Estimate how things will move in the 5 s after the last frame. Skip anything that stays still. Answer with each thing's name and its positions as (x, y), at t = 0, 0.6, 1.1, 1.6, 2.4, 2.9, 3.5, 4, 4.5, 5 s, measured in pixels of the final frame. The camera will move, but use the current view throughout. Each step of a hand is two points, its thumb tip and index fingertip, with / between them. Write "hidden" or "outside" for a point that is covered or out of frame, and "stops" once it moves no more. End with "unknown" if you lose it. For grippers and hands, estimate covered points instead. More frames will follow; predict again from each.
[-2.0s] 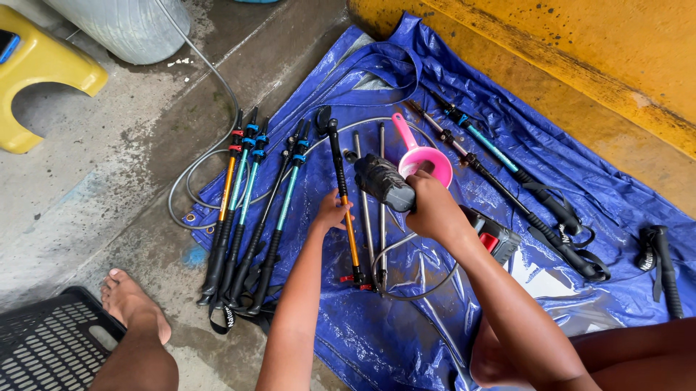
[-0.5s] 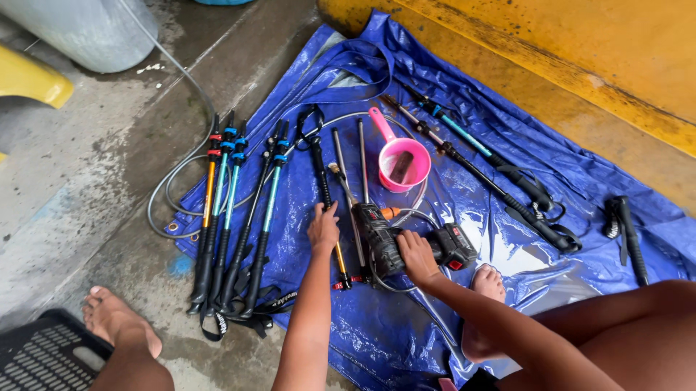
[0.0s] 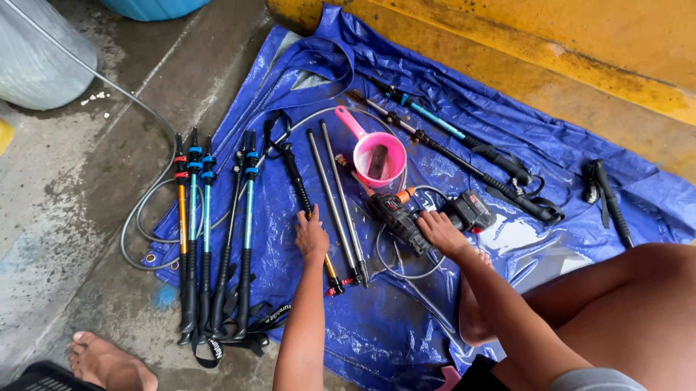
orange and black trekking pole handle section: (307, 211) (309, 208) (309, 206) (310, 205) (288, 202) stops
silver pole section with red clamp: (333, 206) (333, 206) (331, 215) (330, 219) (317, 220) (319, 221) (331, 271) stops
silver pole section with black tip: (344, 202) (344, 202) (335, 210) (335, 212) (337, 216) (337, 216) (337, 219) (343, 222) (358, 244) (348, 265)
dark scrub brush: (377, 161) (377, 161) (377, 161) (381, 163) (388, 156) (393, 153) (392, 161) (390, 168) (347, 146) (324, 166)
left hand: (321, 224)/(316, 206) (358, 219)/(350, 196) (345, 223)/(340, 218) (346, 228)/(341, 219) (326, 225)/(319, 206) (332, 225)/(324, 209) (343, 213)/(328, 209) (347, 210)/(347, 211) (337, 182)/(343, 188) (322, 204)/(319, 184)
right hand: (421, 225)/(419, 221) (432, 234)/(417, 219) (378, 210)/(383, 191) (381, 186)/(378, 186) (373, 170)/(379, 156) (381, 166)/(381, 160) (375, 177)/(387, 174) (376, 179)/(381, 171) (341, 122)/(343, 122) (322, 187)/(315, 140)

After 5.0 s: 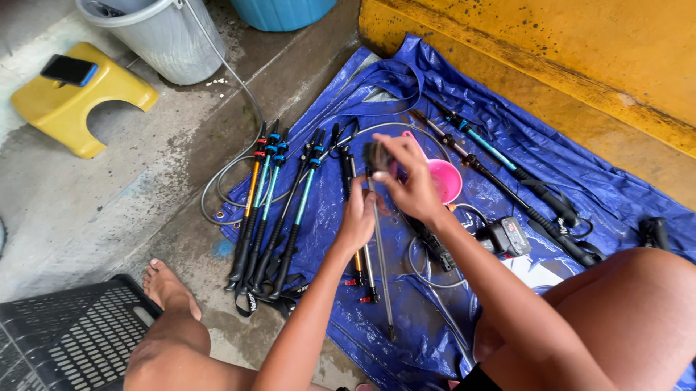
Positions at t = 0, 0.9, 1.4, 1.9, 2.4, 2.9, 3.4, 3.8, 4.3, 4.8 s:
dark scrub brush: (378, 159) (368, 178) (367, 179) (373, 173) (363, 184) (374, 174) (375, 173) (382, 172) (370, 180) (374, 178)
left hand: (369, 193)/(370, 177) (373, 186)/(380, 200) (370, 190)/(371, 180) (375, 196)/(366, 181) (369, 196)/(374, 189) (367, 192)/(364, 169) (377, 195)/(374, 178) (375, 196)/(373, 177) (376, 195)/(369, 175) (383, 198)/(369, 175)
right hand: (373, 175)/(377, 134) (376, 180)/(355, 169) (374, 181)/(358, 165) (382, 176)/(365, 160) (371, 185)/(348, 175) (386, 176)/(368, 162) (388, 174)/(369, 161) (390, 175)/(374, 162) (377, 183)/(359, 171) (380, 182)/(366, 167)

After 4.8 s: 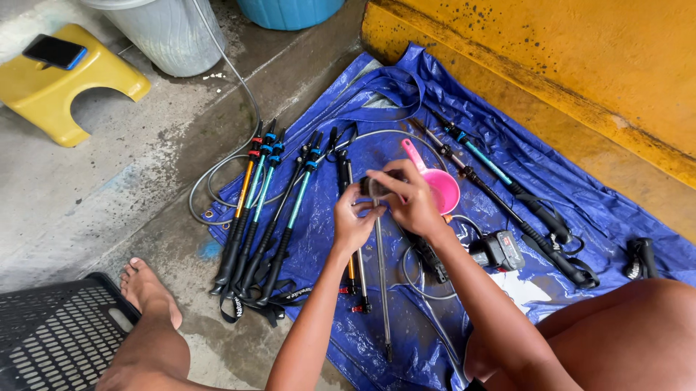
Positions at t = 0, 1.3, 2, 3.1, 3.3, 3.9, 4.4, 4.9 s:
left hand: (384, 206)/(371, 182) (381, 202)/(371, 180) (383, 206)/(373, 187) (375, 203)/(374, 193) (384, 210)/(371, 191) (373, 208)/(372, 189) (378, 210)/(372, 183) (379, 211)/(375, 195)

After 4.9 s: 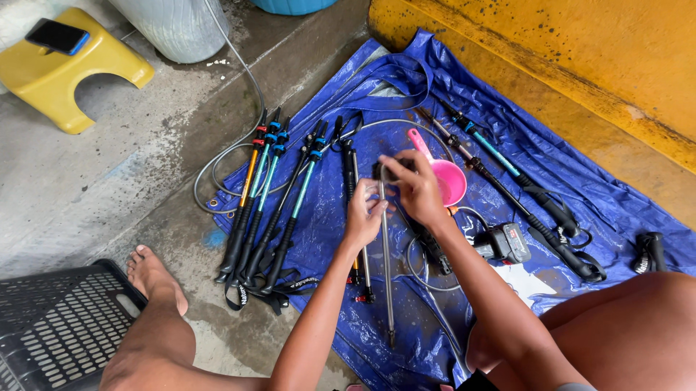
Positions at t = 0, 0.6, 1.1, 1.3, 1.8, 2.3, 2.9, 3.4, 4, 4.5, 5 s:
silver pole section with black tip: (387, 254) (383, 256) (386, 262) (384, 263) (385, 269) stops
dark scrub brush: (389, 171) (384, 172) (393, 163) (379, 179) (382, 174) (388, 181) (398, 181) (391, 178) (397, 177) (401, 182) (403, 177)
left hand: (385, 201)/(381, 186) (380, 191)/(381, 184) (385, 194)/(389, 189) (383, 195)/(383, 192) (386, 196)/(387, 188) (388, 200)/(388, 195) (388, 200)/(388, 191) (396, 207)/(384, 190) stops
right hand: (399, 173)/(382, 158) (383, 178)/(374, 163) (390, 171)/(384, 152) (375, 189)/(365, 171) (379, 186)/(370, 164) (383, 193)/(372, 168) (389, 196)/(380, 167) (385, 191)/(378, 164) (390, 192)/(384, 163) (394, 196)/(385, 169) (397, 191)/(388, 164)

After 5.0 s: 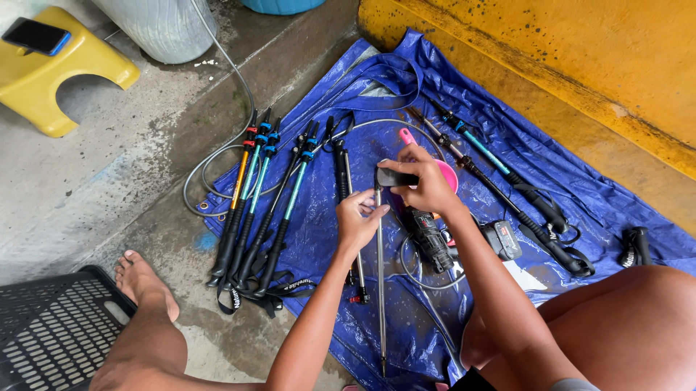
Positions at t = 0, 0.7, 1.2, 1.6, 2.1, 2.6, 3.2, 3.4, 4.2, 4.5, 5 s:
left hand: (387, 206)/(379, 192) (388, 207)/(379, 189) (383, 203)/(380, 184) (383, 200)/(387, 182) (384, 201)/(381, 179) (354, 182)/(369, 200) (370, 184)/(379, 201) (360, 178)/(371, 203) (389, 194)/(377, 180) (388, 193)/(371, 179) (397, 203)/(376, 176)
right hand: (390, 191)/(381, 164) (392, 202)/(378, 177) (394, 185)/(383, 161) (395, 181)/(382, 164) (389, 185)/(378, 167) (387, 185)/(379, 160) (387, 187)/(380, 163) (387, 187)/(380, 163) (389, 179)/(380, 161) (390, 176)/(378, 163) (391, 170)/(380, 160)

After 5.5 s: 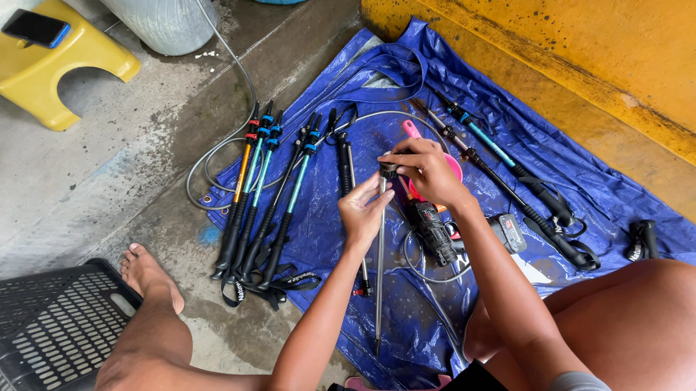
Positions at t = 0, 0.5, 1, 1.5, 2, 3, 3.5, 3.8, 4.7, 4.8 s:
dark scrub brush: (391, 168) (388, 169) (387, 168) (387, 165) (383, 168) (384, 167) (397, 155) (394, 158) (384, 163) (387, 163)
left hand: (396, 193)/(380, 173) (386, 197)/(376, 176) (387, 193)/(378, 180) (390, 191)/(374, 173) (383, 191)/(372, 174) (381, 189)/(373, 178) (380, 189)/(381, 166) (380, 191)/(373, 173) (382, 185)/(369, 166) (381, 184)/(370, 166)
right hand: (393, 170)/(381, 161) (388, 173)/(376, 163) (387, 170)/(376, 160) (388, 166)/(377, 155) (383, 169)/(372, 159) (385, 170)/(374, 158) (401, 157)/(392, 141) (397, 159)/(387, 144) (387, 166)/(377, 152) (389, 165)/(380, 151)

